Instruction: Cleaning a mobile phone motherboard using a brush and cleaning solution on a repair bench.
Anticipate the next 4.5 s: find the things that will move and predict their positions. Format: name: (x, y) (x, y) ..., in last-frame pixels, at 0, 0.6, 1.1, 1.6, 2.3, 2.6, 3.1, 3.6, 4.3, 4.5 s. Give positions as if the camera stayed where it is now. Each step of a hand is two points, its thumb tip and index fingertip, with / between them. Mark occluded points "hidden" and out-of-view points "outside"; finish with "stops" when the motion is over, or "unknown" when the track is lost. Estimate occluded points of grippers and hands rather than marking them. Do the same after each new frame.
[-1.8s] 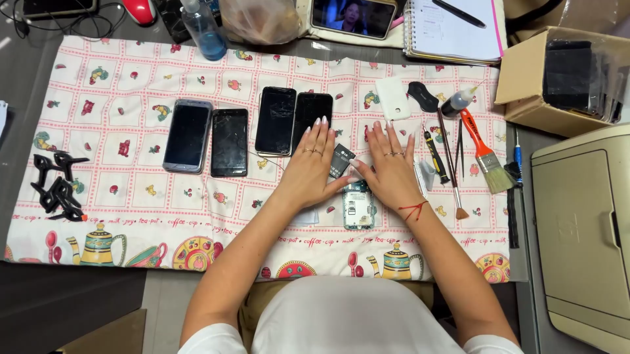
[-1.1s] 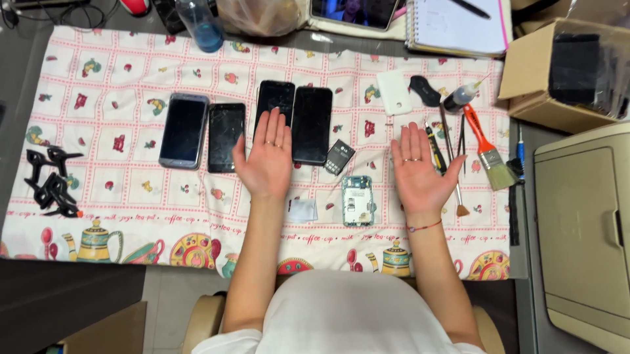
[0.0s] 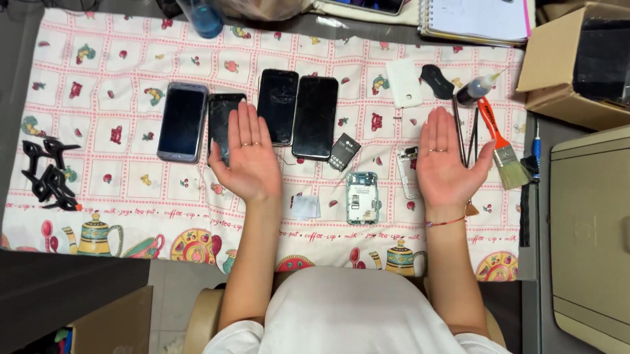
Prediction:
thin long-handled brown brush: (462, 149) (462, 149) (462, 149) (462, 149) (462, 149) (459, 150) (469, 152) (462, 154) (434, 173) (434, 173)
left hand: (213, 147)/(232, 112) (302, 152)/(303, 140) (310, 161)/(314, 155) (351, 233)/(360, 175) (347, 233)/(358, 174) (346, 235)/(356, 175) (345, 235)/(354, 173) (345, 235)/(356, 171) (381, 316)/(405, 301) outside
right hand: (497, 142)/(451, 116) (416, 147)/(395, 148) (382, 191)/(384, 168) (365, 226)/(377, 191) (456, 171)/(458, 160) (459, 168)/(461, 162) (478, 166)/(485, 177) (438, 175)/(447, 170) (465, 88)/(496, 83) (470, 82)/(490, 84)

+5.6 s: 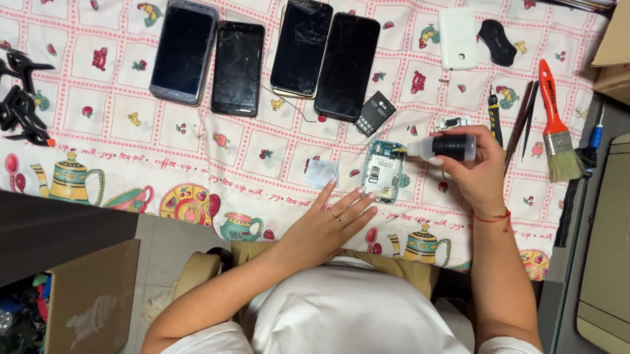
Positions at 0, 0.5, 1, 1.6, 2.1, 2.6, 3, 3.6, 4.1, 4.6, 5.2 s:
thin long-handled brown brush: (516, 138) (516, 138) (516, 138) (516, 138) (516, 138) (517, 151) (552, 192) (447, 176) (419, 174) (424, 160) (472, 132)
needle-tip squeeze bottle of dark liquid: (445, 148) (448, 153) (448, 164) (498, 142) (547, 77) (528, 80) stops
left hand: (342, 247)/(376, 212) (349, 233)/(375, 214) (350, 233)/(374, 214) (352, 233)/(375, 213) (353, 239)/(377, 212) (353, 241)/(376, 213) (349, 235)/(374, 214) stops
right hand: (431, 159)/(450, 134) (436, 157)/(455, 139) (441, 170)/(452, 151) (502, 151)/(512, 129) (537, 79)/(592, 79) (509, 143)/(519, 159) (529, 177)/(541, 176) (416, 169)/(420, 169) (397, 168)/(402, 169) (401, 150)/(405, 149) (429, 134)/(429, 135)

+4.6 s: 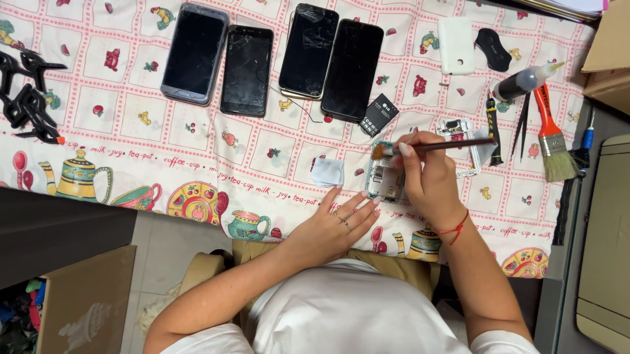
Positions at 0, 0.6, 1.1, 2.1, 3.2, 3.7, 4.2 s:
thin long-handled brown brush: (436, 147) (473, 127) (442, 129) (449, 126) (427, 145) (451, 123) (480, 109)
right hand: (407, 145)/(411, 145) (434, 130)/(433, 132) (428, 131)/(429, 132) (423, 145)/(423, 149) (402, 165)/(399, 167) (425, 138)/(423, 140) (447, 124)/(444, 125)

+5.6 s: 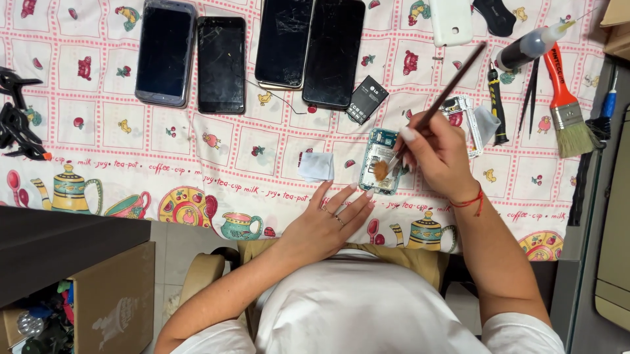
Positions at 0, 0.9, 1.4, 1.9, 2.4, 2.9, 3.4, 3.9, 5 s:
opened phone with exposed motherboard: (380, 160) (380, 160) (380, 160) (380, 160) (380, 160) (380, 160) (380, 160) (380, 160) (384, 173)
thin long-handled brown brush: (432, 111) (459, 115) (463, 114) (471, 109) (458, 103) (577, 147) (591, 96) stops
needle-tip squeeze bottle of dark liquid: (527, 49) (527, 49) (527, 49) (527, 49) (527, 49) (527, 49) (527, 49) (527, 49) outside
left hand: (351, 226)/(373, 207) (352, 227)/(373, 208) (353, 226)/(374, 207) (353, 226)/(373, 207) (353, 227)/(374, 207) (352, 230)/(374, 206) (351, 226)/(373, 205) (370, 219)/(373, 197) (398, 207)/(392, 147)
right hand: (407, 131)/(410, 135) (420, 122)/(420, 124) (437, 111)/(436, 115) (435, 113)/(435, 118) (438, 115)/(438, 119) (587, 118)/(576, 120) (525, 94)/(533, 88) (492, 26)/(502, 2) outside

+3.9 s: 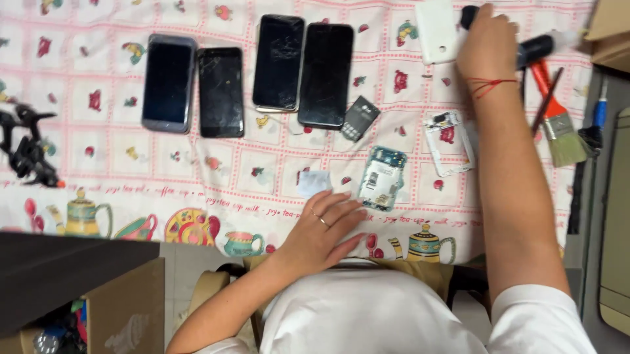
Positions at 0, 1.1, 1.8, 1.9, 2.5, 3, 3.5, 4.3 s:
opened phone with exposed motherboard: (382, 179) (381, 188) (375, 192) (375, 192) (370, 210) (366, 215) stops
needle-tip squeeze bottle of dark liquid: (541, 46) (577, 11) (553, 24) (553, 24) (553, 24) hidden hidden hidden
flat black curved pry tool: (471, 19) (471, 19) (477, 26) (480, 25) (463, 140) (400, 218) (391, 223) (388, 222)
left hand: (364, 237)/(366, 215) (393, 222)/(383, 165) (380, 215)/(357, 173) (379, 215)/(360, 171) (378, 231)/(350, 195) (378, 249)/(358, 206) (355, 238)/(373, 223) (361, 234)/(376, 223)
right hand: (476, 41)/(484, 18) (541, 14)/(604, 2) (469, 35)/(496, 16) (469, 33)/(490, 25) (454, 147)/(462, 133) (394, 224)/(388, 203) (385, 226)/(386, 210) (381, 224)/(385, 208)

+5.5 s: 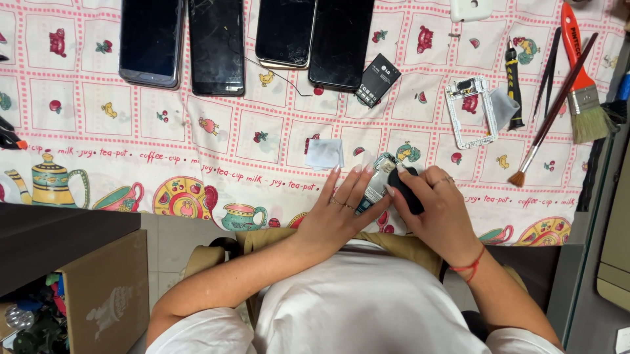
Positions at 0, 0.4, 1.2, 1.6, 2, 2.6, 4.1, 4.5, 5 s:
opened phone with exposed motherboard: (378, 185) (378, 185) (378, 187) (376, 188) (380, 190) (381, 205) (397, 187) stops
flat black curved pry tool: (406, 190) (405, 191) (404, 192) (400, 194) (421, 184) (434, 174) (404, 166) (406, 166) (405, 161)
left hand: (374, 208)/(393, 196) (373, 208)/(392, 195) (375, 210)/(392, 196) (372, 209)/(390, 197) (382, 237)/(390, 199) (356, 234)/(386, 172) (375, 206)/(391, 191) stops
right hand: (394, 193)/(401, 178) (394, 191)/(400, 177) (393, 194)/(400, 182) (390, 195)/(396, 182) (418, 183)/(420, 155) (423, 177)/(428, 146) (387, 163)/(402, 161) (391, 160)/(404, 156) (388, 159)/(401, 156)

